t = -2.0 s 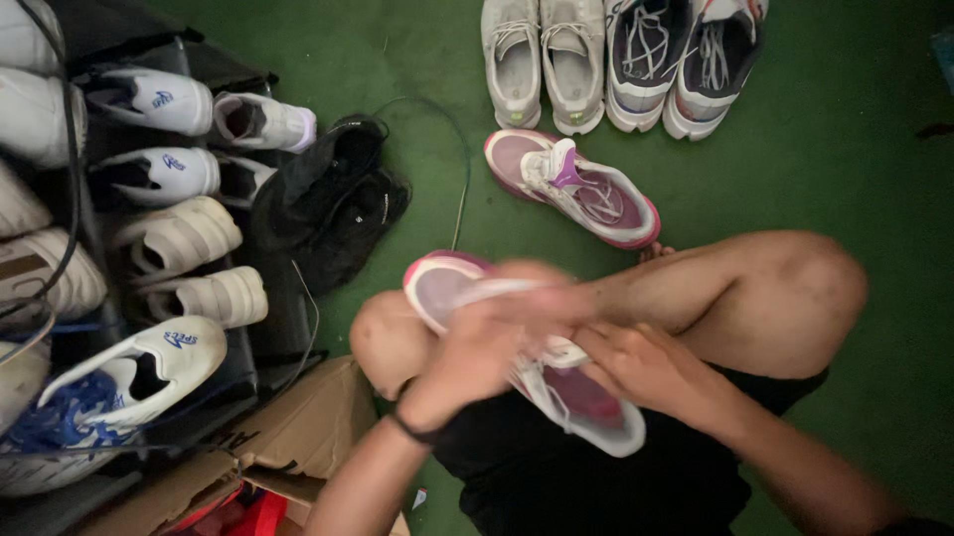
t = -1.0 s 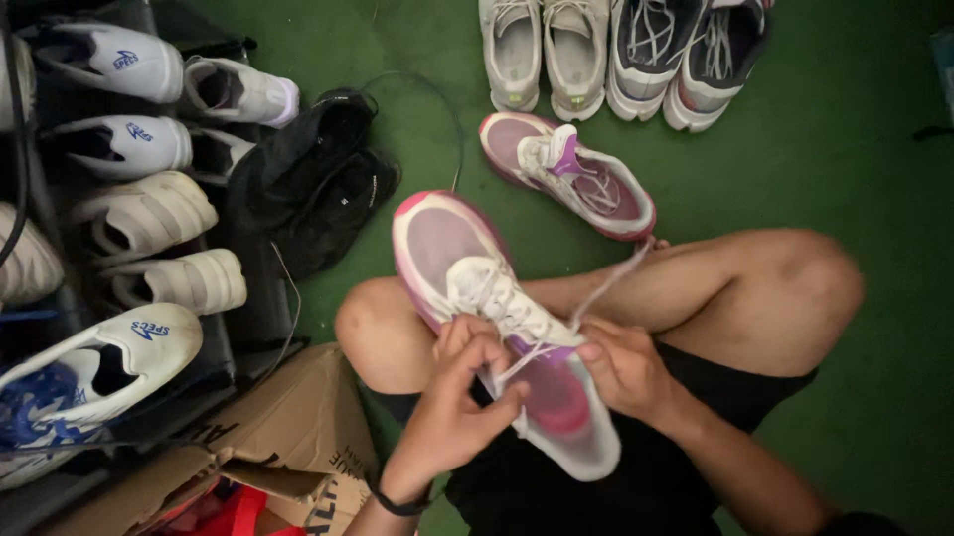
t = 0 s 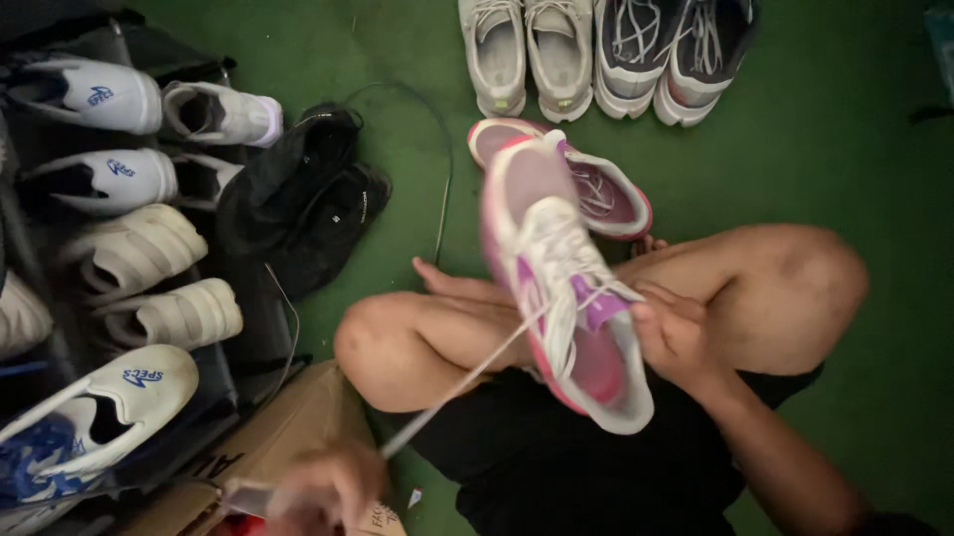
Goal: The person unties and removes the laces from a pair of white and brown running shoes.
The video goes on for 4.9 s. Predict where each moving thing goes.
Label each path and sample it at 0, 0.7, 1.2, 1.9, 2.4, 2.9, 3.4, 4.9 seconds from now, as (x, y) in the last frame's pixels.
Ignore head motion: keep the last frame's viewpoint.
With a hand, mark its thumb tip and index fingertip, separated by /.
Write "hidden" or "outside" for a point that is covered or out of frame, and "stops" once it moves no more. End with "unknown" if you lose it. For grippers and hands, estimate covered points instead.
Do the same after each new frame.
pink and white running shoe: (563, 283) (544, 251) (527, 264) (502, 273) (483, 276) (515, 269) (521, 260) (509, 154)
white shoelace: (529, 320) (553, 258) (528, 271) (512, 304) (497, 301) (532, 298) (522, 304) (504, 185)
left hand: (262, 530)/(333, 505) (543, 335)/(523, 319) (494, 342)/(501, 328) (503, 360)/(511, 349) (523, 351)/(515, 349) (545, 373)/(534, 349) (483, 352)/(480, 334) (479, 225)/(464, 216)
right hand: (636, 308)/(621, 307) (616, 333)/(612, 307) (551, 336)/(553, 299) (599, 330)/(572, 283) (584, 349)/(568, 302) (609, 336)/(602, 298) (609, 332)/(598, 296) (585, 223)/(565, 176)

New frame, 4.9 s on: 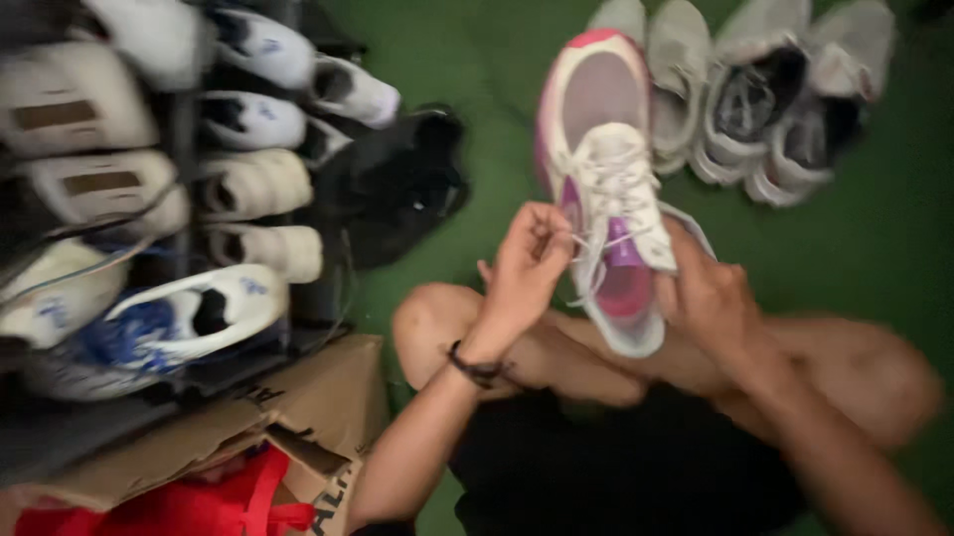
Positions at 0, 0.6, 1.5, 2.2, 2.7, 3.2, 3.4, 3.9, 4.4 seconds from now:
pink and white running shoe: (610, 191) (639, 168) (611, 166) (605, 169) (588, 184) (612, 174) (609, 179) (651, 182) (631, 223)
white shoelace: (604, 216) (623, 196) (613, 206) (571, 223) (566, 225) (606, 199) (616, 192) (629, 213) (651, 273)
left hand: (570, 246)/(558, 234) (482, 183)/(490, 199) (589, 225)/(580, 215) (478, 208)/(501, 215) (472, 214)/(462, 204) (459, 237)/(461, 218) (621, 261)/(591, 238) (598, 244)/(594, 242) (545, 237)/(545, 243)
right hand: (665, 270)/(658, 222) (685, 238)/(681, 192) (660, 237)/(656, 195) (658, 231)/(653, 191) (647, 252)/(636, 210) (681, 243)/(670, 198) (662, 243)/(663, 205) (625, 268)/(628, 242) (741, 379)/(684, 380)

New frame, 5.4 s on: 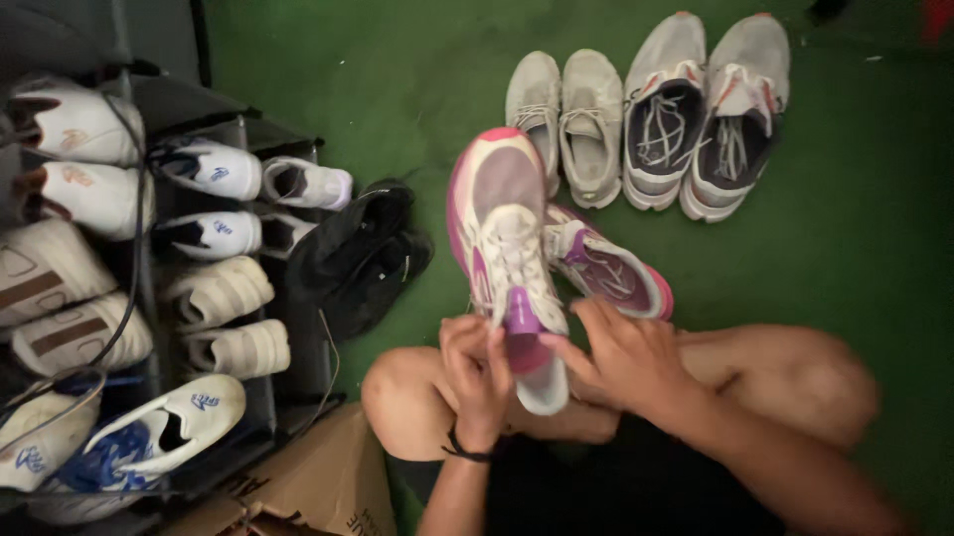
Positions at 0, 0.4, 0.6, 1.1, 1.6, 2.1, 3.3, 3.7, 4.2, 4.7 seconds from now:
pink and white running shoe: (507, 261) (508, 274) (522, 286) (519, 299) (515, 286) (510, 312) (524, 296) (524, 284) (521, 255) (514, 259)
white shoelace: (517, 265) (512, 277) (527, 286) (514, 285) (512, 278) (528, 305) (530, 292) (500, 265) (517, 258) (511, 259)
left hand: (496, 328)/(487, 336) (515, 350)/(503, 348) (524, 348)/(513, 349) (525, 327)/(540, 312) (492, 298)/(485, 294) (515, 304)/(516, 302) (517, 289)/(520, 262) (470, 248)/(466, 255) (534, 299)/(532, 296) (527, 289)/(524, 282)
right hand: (547, 353)/(574, 315) (568, 335)/(588, 307) (555, 336)/(582, 333) (554, 335)/(574, 324) (554, 332)/(574, 327) (552, 339)/(576, 332) (559, 323)/(578, 314) (555, 318)/(578, 312) (551, 315)/(566, 302) (540, 289)/(540, 278)

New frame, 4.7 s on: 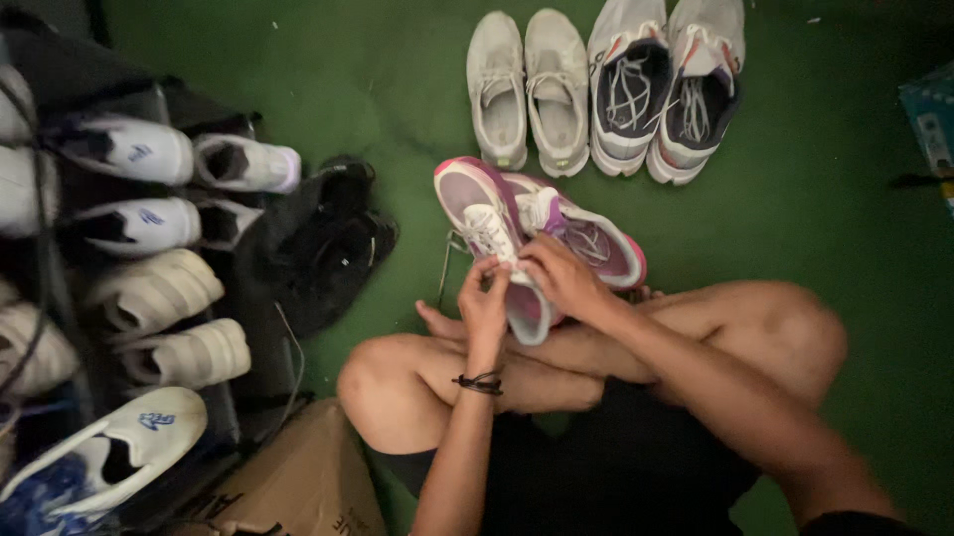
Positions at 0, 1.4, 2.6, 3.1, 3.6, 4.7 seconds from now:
pink and white running shoe: (490, 238) (495, 236) (499, 242) (482, 235) (509, 254) (498, 274)
white shoelace: (487, 238) (494, 247) (471, 243) (513, 270) (535, 277) (497, 333)
left hand: (505, 268)/(501, 262) (513, 271)/(515, 266) (366, 250)/(369, 245) (472, 356)/(481, 338) (529, 327)/(523, 298) (356, 436)/(376, 433)
right hand: (520, 267)/(519, 257) (534, 289)/(542, 261) (540, 279)/(544, 249) (548, 279)/(532, 248) (570, 301)/(551, 271) (581, 292)/(560, 257)

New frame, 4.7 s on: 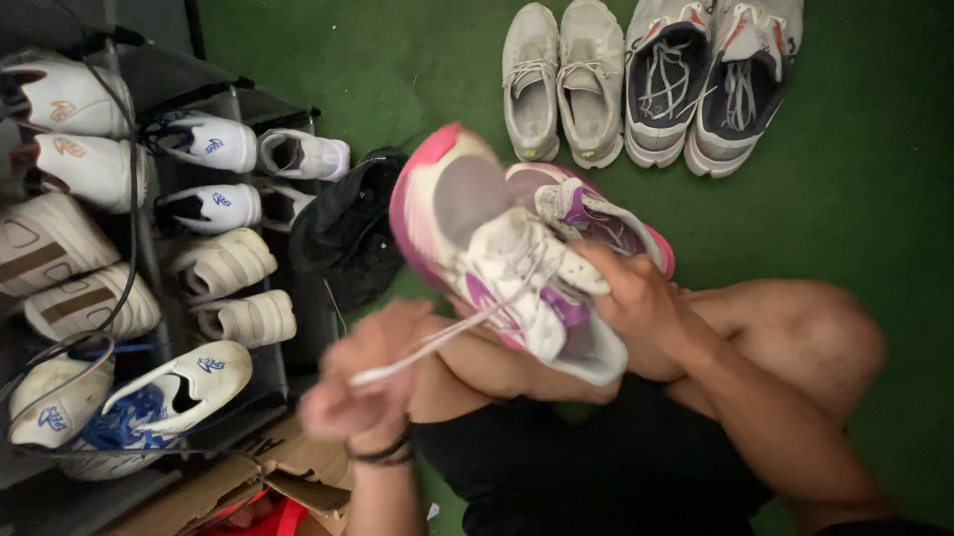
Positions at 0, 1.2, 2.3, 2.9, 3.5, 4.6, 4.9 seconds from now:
pink and white running shoe: (507, 256) (539, 204) (552, 219) (567, 224) (564, 234) (403, 221) (423, 233)
white shoelace: (484, 308) (547, 204) (550, 237) (558, 249) (549, 262) (513, 290) (444, 254)
left hand: (345, 384)/(369, 387) (560, 281)/(532, 241) (521, 285)/(531, 268) (543, 292)/(547, 274) (534, 293)/(539, 280) (378, 264)/(384, 260) (412, 292)/(409, 291)
right hand: (589, 278)/(569, 242) (594, 264)/(590, 235) (542, 271)/(545, 260) (563, 274)/(571, 271) (560, 297)/(572, 291) (725, 354)/(715, 351) (554, 309)/(566, 270)

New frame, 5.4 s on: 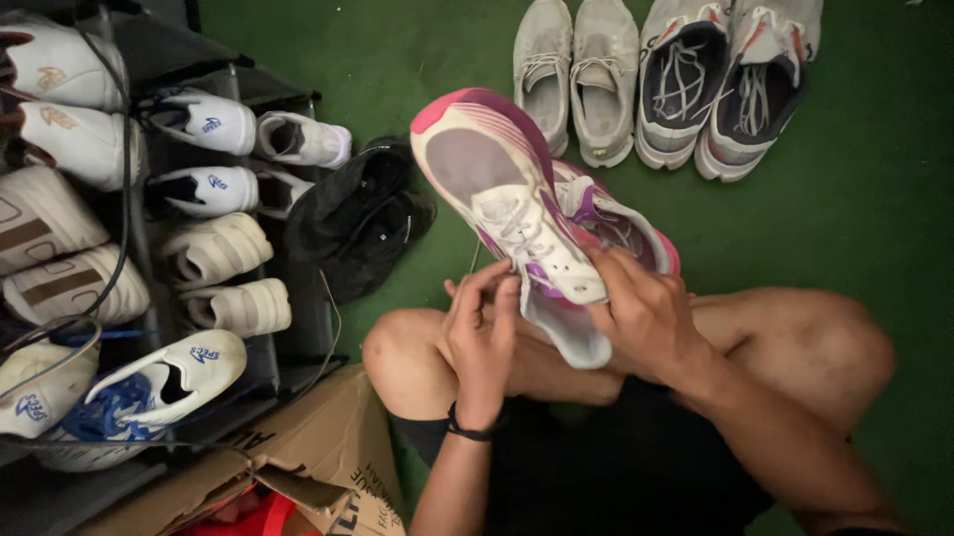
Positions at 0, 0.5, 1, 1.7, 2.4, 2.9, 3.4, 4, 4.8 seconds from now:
pink and white running shoe: (511, 223) (506, 240) (507, 250) (518, 244) (525, 248) (555, 198) (551, 202) (550, 201) (554, 187)
white shoelace: (522, 241) (512, 255) (499, 257) (510, 284) (498, 319) (543, 263) (550, 196) (581, 272) (572, 190)
left hand: (509, 283)/(508, 268) (511, 295)/(511, 299) (495, 289)/(498, 288) (456, 334)/(475, 344) (397, 404)/(422, 399) (450, 433)/(465, 409) (586, 254)/(575, 231) (611, 394)/(574, 401) (586, 283)/(592, 256)
right hand: (586, 289)/(583, 253) (584, 282)/(580, 253) (600, 262)/(603, 213) (616, 254)/(637, 199) (649, 277)/(608, 229) (680, 253)/(644, 209) (633, 250)/(619, 227) (630, 259)/(617, 209) (610, 250)/(610, 218)

